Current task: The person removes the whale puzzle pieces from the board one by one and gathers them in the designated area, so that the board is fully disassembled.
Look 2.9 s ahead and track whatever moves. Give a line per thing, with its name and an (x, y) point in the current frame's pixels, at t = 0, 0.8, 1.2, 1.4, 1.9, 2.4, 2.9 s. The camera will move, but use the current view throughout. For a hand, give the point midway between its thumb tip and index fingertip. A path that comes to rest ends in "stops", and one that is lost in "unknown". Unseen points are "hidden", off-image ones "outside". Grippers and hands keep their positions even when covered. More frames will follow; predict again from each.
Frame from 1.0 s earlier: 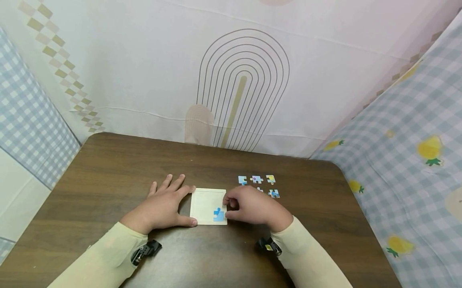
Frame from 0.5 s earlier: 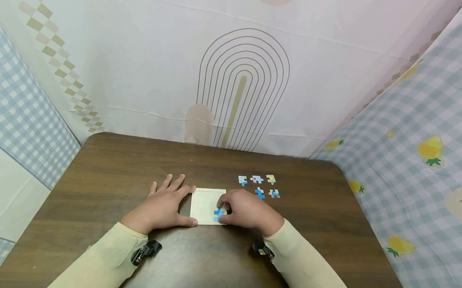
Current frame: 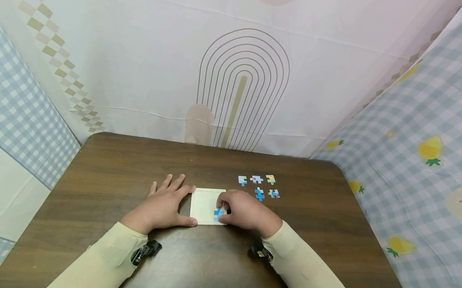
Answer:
blue corner puzzle piece: (219, 214) (218, 213) (229, 209) (239, 205) (271, 196) (280, 208) hidden
right hand: (222, 213) (221, 209) (232, 204) (242, 200) (273, 192) (282, 201) unknown

